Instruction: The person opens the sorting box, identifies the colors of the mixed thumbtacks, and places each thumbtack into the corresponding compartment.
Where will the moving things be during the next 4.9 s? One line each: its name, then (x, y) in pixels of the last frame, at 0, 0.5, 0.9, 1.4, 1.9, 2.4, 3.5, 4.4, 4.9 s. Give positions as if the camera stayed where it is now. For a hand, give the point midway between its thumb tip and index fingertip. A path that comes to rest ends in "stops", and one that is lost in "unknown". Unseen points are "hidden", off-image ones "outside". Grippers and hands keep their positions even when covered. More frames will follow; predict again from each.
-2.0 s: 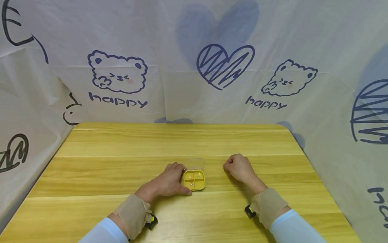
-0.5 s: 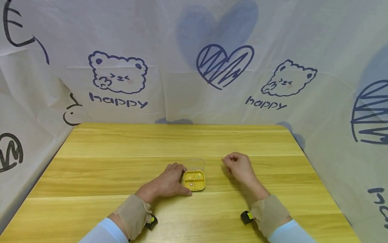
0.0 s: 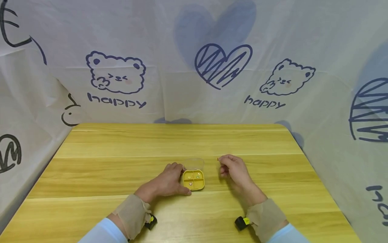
right hand: (216, 158) (216, 158) (215, 160) (213, 163) (214, 163) (213, 163) (200, 176) (198, 178) (198, 179)

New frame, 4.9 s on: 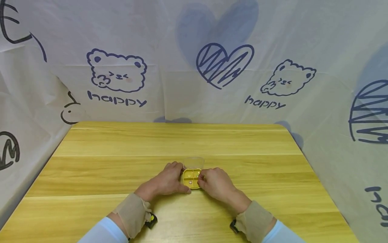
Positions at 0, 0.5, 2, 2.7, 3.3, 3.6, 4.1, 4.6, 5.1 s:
right hand: (198, 178) (198, 178) (202, 155) (199, 169) (197, 171) stops

